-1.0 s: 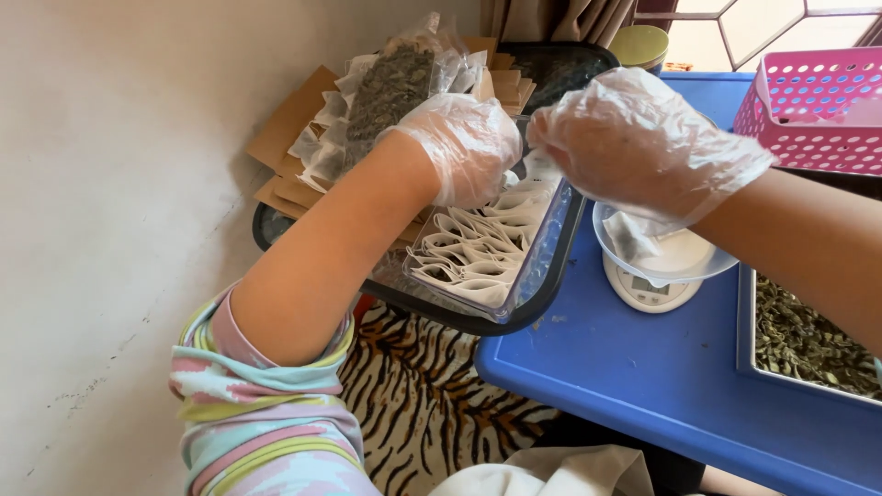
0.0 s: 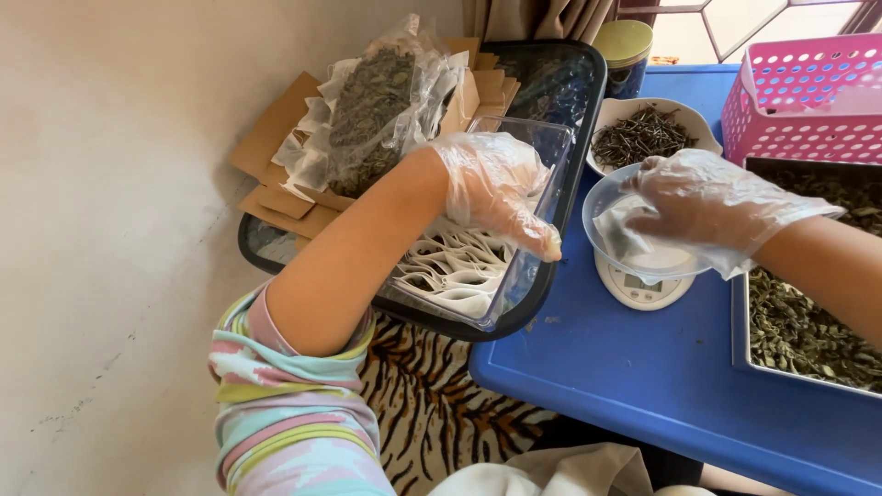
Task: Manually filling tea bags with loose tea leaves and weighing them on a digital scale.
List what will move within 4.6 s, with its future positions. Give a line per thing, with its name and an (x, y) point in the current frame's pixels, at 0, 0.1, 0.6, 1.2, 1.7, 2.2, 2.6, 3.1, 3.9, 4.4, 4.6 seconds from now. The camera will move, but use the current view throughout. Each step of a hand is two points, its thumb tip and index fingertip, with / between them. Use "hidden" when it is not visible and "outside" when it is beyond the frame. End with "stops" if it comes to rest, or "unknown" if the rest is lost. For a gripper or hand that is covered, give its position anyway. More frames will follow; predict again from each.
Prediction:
white filled tea bag: (619, 231) (619, 231) (634, 236) (590, 31) (523, 127) hidden hidden hidden hidden hidden hidden
white filled tea bag: hidden hidden hidden (648, 210) (648, 210) (648, 210) (648, 210) (648, 210) (642, 218) (620, 80) (512, 139)
left hand: (564, 253)/(516, 198) (565, 252)/(517, 200) (570, 253)/(495, 222) (576, 250)/(498, 216) (542, 201)/(476, 215) (516, 81)/(473, 123) (570, 140)/(505, 183) (570, 216)/(485, 214) (570, 215)/(489, 222) (557, 170)/(501, 182) (544, 168)/(484, 187)
right hand: (621, 218)/(628, 195) (611, 223)/(624, 202) (619, 205)/(633, 227) (615, 11)/(584, 52) (539, 104)/(543, 124) (493, 161)/(485, 161) (555, 129)/(557, 132) (638, 210)/(696, 221) (635, 229)/(663, 192) (682, 64)/(680, 125) (566, 115)/(555, 131)

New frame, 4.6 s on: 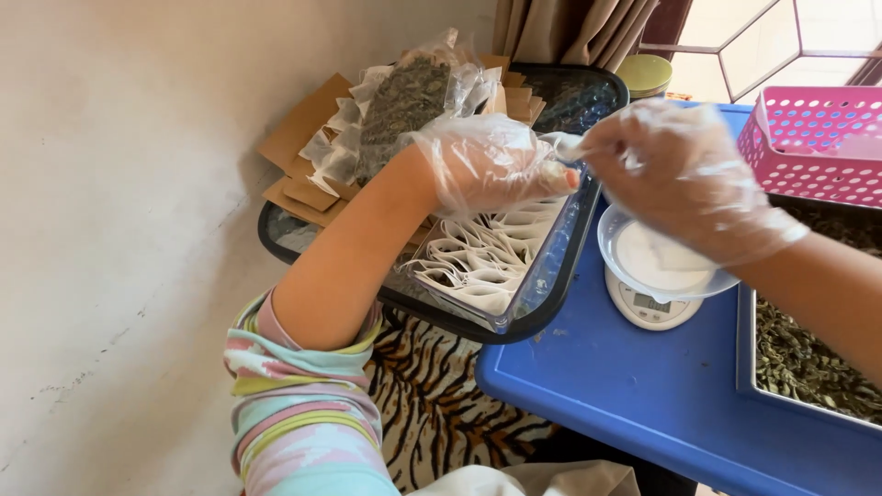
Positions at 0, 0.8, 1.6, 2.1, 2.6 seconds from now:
left hand: (582, 178)/(517, 193) (602, 172)/(552, 178) (609, 208)/(543, 186) (697, 249)/(646, 127) (826, 443)/(866, 424)
right hand: (601, 133)/(587, 147) (581, 179)/(593, 157) (852, 299)/(858, 297) (825, 330)/(829, 292) (797, 379)/(771, 324)

